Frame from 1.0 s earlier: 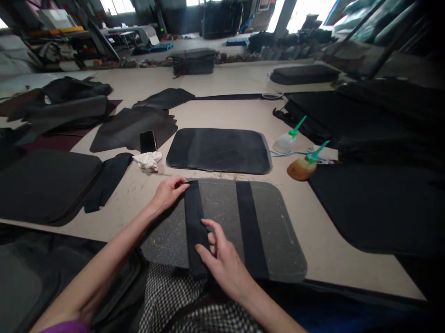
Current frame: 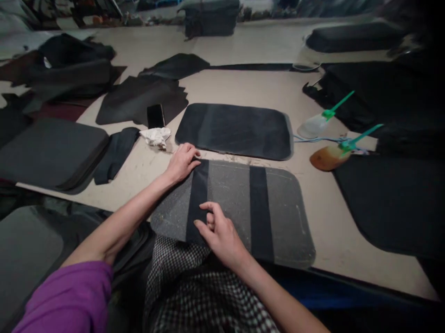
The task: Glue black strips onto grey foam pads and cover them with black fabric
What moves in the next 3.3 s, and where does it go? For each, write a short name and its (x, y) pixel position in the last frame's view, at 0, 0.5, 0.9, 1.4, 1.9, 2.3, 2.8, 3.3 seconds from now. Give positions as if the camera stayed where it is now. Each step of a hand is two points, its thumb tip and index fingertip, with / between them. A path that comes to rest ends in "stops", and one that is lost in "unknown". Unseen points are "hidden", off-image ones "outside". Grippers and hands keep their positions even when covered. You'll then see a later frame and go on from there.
black strip: (198, 200) (180, 212) (181, 211) (208, 215) (226, 227) (294, 244) stops
black fabric with white print: (396, 203) (396, 203) (396, 203) (396, 203) (410, 203) (411, 202) (405, 202) (415, 203)
left hand: (200, 162)/(199, 158) (196, 171)/(201, 168) (197, 173)/(199, 168) (201, 169)/(199, 166) (216, 162)/(213, 155) (250, 177)/(249, 167) (273, 188)/(271, 180) (341, 223)/(336, 212)
right hand: (200, 222)/(200, 211) (184, 228)/(191, 221) (189, 231)/(190, 224) (194, 254)/(195, 250) (378, 232)/(375, 220) (391, 229)/(381, 223) (427, 229)/(416, 222) outside

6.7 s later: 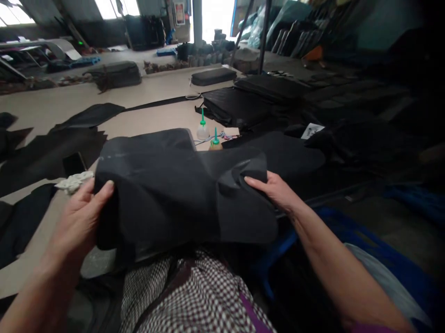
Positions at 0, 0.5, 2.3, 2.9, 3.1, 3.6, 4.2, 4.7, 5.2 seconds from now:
black fabric with white print: (184, 196) (156, 213) (152, 215) (154, 214) (167, 207) (174, 209) (168, 209) (164, 215) (170, 215)
left hand: (117, 186)/(116, 177) (101, 217)/(96, 217) (102, 228)/(91, 218) (101, 227)/(89, 219) (100, 227)/(92, 218) (98, 230)/(92, 221) (97, 231)/(85, 215) (96, 228)/(99, 213) (132, 208)/(129, 191)
right hand: (245, 180)/(243, 176) (207, 191)/(207, 178) (210, 200)/(211, 186) (211, 200)/(211, 189) (210, 202)/(211, 191) (209, 204)/(213, 189) (211, 202)/(208, 189) (218, 193)/(209, 192) (182, 191)/(183, 175)

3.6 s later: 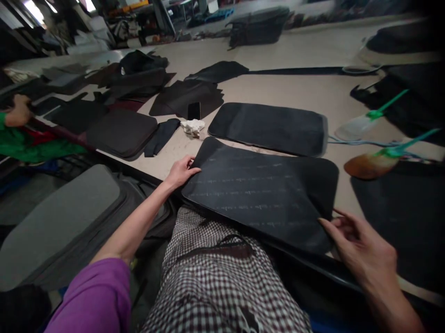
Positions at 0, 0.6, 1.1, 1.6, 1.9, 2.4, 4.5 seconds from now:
black fabric with white print: (254, 192) (250, 189) (248, 189) (249, 192) (247, 191) (246, 193) (268, 124)
left hand: (199, 170)/(198, 160) (200, 170)/(197, 154) (199, 167)/(202, 157) (226, 169)/(229, 153) (210, 157)/(210, 146) unknown
right hand: (323, 222)/(335, 207) (326, 221)/(331, 205) (350, 219)/(329, 208) (285, 184)/(295, 168) (313, 182)/(319, 170) (309, 179)/(318, 168) unknown

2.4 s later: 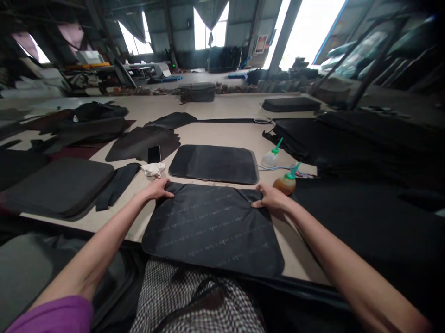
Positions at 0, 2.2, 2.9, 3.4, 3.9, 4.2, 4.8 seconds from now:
black fabric with white print: (212, 227) (214, 163) stops
plain black fabric panel: (61, 183) (63, 180) (51, 183) (70, 166) (179, 220) (204, 225) (212, 216)

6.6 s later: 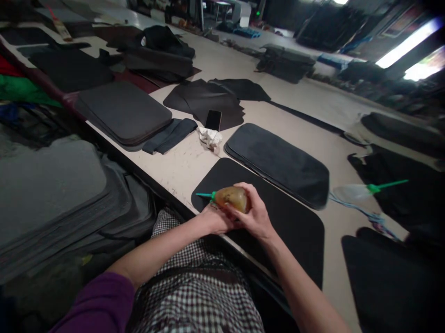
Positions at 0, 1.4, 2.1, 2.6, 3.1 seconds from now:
amber glue bottle: (232, 199) (361, 234) (409, 318) outside (256, 237)
left hand: (243, 222)/(248, 208) (249, 225)/(254, 208) (246, 224)/(253, 208) (247, 222)/(252, 208) (246, 191)/(246, 181)
right hand: (228, 206)/(235, 188) (353, 233)/(377, 226) (414, 325)/(437, 314) outside (255, 244)/(266, 230)

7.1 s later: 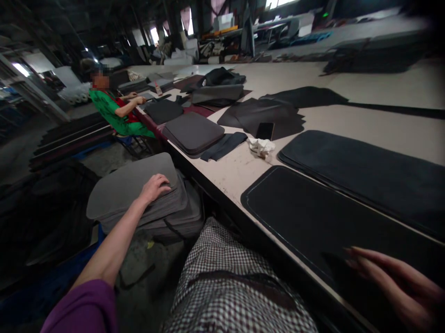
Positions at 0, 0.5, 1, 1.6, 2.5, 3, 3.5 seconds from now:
grey foam pad: (131, 185) (130, 184) (168, 201) (212, 222) (314, 251) (387, 244) (368, 231)

